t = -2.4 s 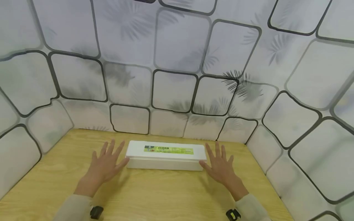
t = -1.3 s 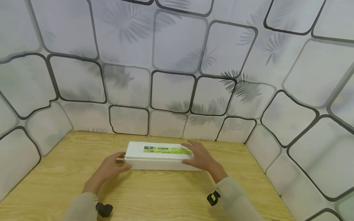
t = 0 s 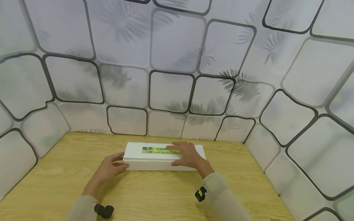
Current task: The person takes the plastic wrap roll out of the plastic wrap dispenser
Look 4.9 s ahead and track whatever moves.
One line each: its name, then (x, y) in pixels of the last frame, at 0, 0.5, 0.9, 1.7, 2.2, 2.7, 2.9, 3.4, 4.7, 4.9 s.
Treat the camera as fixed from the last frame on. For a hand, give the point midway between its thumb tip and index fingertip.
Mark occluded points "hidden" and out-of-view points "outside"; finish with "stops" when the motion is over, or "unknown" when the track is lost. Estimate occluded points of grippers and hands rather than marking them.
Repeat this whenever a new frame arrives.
white dispenser lid with green label: (164, 151) (164, 151) (164, 151) (166, 150) (171, 149) (176, 147) (178, 147) (184, 145) (200, 145) (203, 145)
right hand: (169, 155) (169, 157) (169, 157) (170, 156) (175, 155) (179, 154) (182, 153) (188, 151) (203, 150) (205, 149)

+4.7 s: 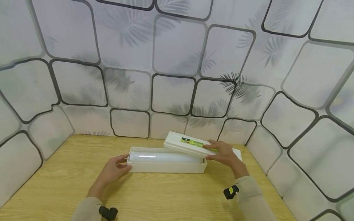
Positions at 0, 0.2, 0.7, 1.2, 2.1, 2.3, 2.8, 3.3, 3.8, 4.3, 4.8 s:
white dispenser lid with green label: (202, 147) (205, 146) (214, 148) (221, 149) (232, 154) (234, 155) (238, 158) (241, 162) stops
right hand: (204, 151) (207, 151) (215, 152) (222, 154) (232, 158) (233, 159) (236, 162) (239, 164) (240, 166) stops

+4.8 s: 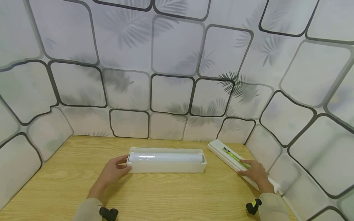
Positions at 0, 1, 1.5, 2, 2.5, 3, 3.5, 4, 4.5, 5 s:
right hand: (238, 166) (221, 155) (207, 151) (195, 151) (188, 155) (185, 157) (183, 157) (181, 157) (181, 155) (184, 152)

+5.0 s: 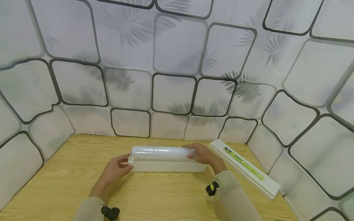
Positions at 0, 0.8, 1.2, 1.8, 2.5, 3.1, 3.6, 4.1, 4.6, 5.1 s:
plastic wrap roll: (169, 153) (177, 150) (186, 149) (201, 148) (215, 149) (221, 152) (222, 156) (222, 160) (222, 163) (222, 164)
right hand: (185, 152) (195, 150) (205, 150) (219, 152) (232, 155) (237, 158) (235, 161) (234, 165) (232, 169) (232, 170)

